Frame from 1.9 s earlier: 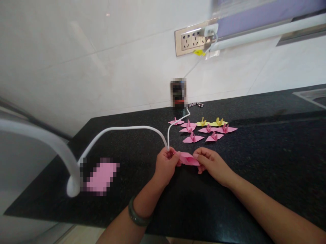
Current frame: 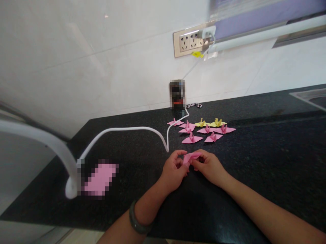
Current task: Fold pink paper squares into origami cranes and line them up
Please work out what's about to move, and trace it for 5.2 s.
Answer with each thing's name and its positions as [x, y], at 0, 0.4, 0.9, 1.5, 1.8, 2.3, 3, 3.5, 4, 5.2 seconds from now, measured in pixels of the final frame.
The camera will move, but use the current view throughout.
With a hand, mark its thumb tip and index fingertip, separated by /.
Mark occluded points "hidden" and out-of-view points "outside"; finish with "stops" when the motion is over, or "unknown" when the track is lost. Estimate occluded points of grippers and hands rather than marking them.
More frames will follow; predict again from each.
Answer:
partly folded pink origami paper: [190, 159] [189, 159] [189, 161] [189, 161] [189, 164] [188, 161] [188, 163] [188, 167] [189, 170] [189, 173]
left hand: [190, 163]/[187, 154] [190, 163]/[188, 155] [188, 166]/[191, 154] [190, 165]/[189, 157] [191, 168]/[190, 159] [186, 163]/[187, 157] [184, 156]/[191, 162] [187, 158]/[193, 164] [188, 160]/[194, 165] [192, 164]/[193, 168]

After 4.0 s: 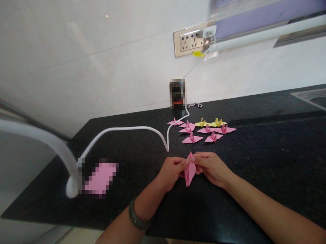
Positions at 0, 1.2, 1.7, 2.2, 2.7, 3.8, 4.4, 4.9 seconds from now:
partly folded pink origami paper: [190, 169] [190, 173] [190, 176] [189, 174] [186, 157] [185, 156] [187, 162] [188, 165]
left hand: [189, 160]/[194, 165] [192, 164]/[194, 168] [193, 167]/[194, 171] [191, 165]/[192, 169] [187, 160]/[183, 151] [185, 156]/[188, 156] [184, 156]/[183, 159] [185, 157]/[184, 165]
right hand: [193, 158]/[191, 163] [191, 161]/[188, 161] [190, 162]/[191, 166] [192, 158]/[191, 163] [196, 157]/[192, 160] [193, 162]/[187, 160] [188, 164]/[190, 166] [185, 168]/[188, 178]

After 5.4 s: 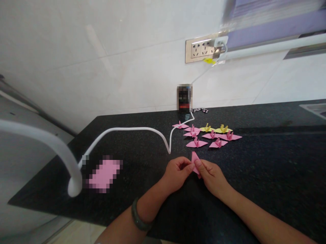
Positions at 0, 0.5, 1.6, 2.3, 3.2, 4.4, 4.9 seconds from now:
left hand: [194, 165]/[193, 169] [192, 162]/[195, 165] [191, 165]/[190, 160] [193, 165]/[190, 156] [192, 163]/[192, 162] stops
right hand: [196, 162]/[199, 176] [199, 161]/[198, 168] [198, 160]/[193, 159] [199, 160]/[199, 157] [196, 163]/[191, 161] [196, 163]/[195, 162] [197, 163]/[193, 163]

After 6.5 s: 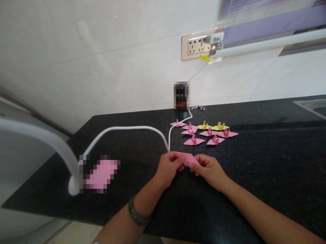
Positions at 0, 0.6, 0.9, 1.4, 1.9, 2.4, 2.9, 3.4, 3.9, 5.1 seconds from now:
left hand: [186, 156]/[187, 159] [185, 156]/[185, 161] [183, 154]/[185, 160] [191, 161]/[192, 159] [190, 160]/[192, 157] [191, 163]/[194, 159] [188, 160]/[191, 156] [189, 159]/[192, 157] [191, 161]/[194, 161] [189, 160]/[192, 159]
right hand: [190, 164]/[192, 168] [191, 163]/[189, 172] [191, 164]/[189, 166] [195, 161]/[193, 159] [196, 163]/[192, 162] [196, 162]/[194, 159] [196, 163]/[189, 155] [195, 163]/[191, 161] [195, 164]/[193, 166] [193, 161]/[193, 168]

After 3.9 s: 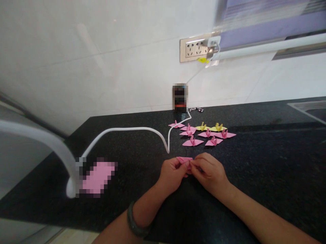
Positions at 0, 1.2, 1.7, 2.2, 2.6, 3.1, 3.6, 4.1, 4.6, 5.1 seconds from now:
partly folded pink origami paper: [185, 162] [185, 162] [186, 165] [192, 168] [190, 161] [188, 166] [187, 165] [186, 162] [186, 163] [183, 161]
left hand: [190, 162]/[193, 162] [188, 161]/[191, 160] [187, 161]/[187, 163] [190, 163]/[188, 163] [188, 160]/[185, 162] [191, 163]/[190, 164] [190, 163]/[192, 164] [188, 161]/[189, 162] [190, 162]/[191, 163] [186, 158]/[191, 160]
right hand: [194, 165]/[192, 167] [192, 162]/[192, 169] [190, 165]/[190, 170] [194, 159]/[193, 155] [191, 163]/[193, 166] [192, 162]/[187, 161] [194, 162]/[192, 162] [194, 163]/[190, 161] [193, 163]/[191, 164] [193, 168]/[187, 165]

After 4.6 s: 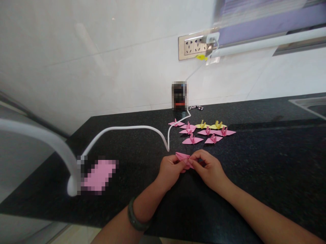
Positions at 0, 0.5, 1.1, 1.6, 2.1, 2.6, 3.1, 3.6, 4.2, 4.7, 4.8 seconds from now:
right hand: [192, 161]/[190, 162] [192, 165]/[186, 162] [190, 160]/[191, 163] [191, 160]/[192, 166] [194, 163]/[190, 153] [193, 161]/[191, 164] [193, 163]/[189, 163] [196, 165]/[189, 165] [192, 162]/[190, 165] [191, 168]/[187, 158] [191, 167]/[186, 162]

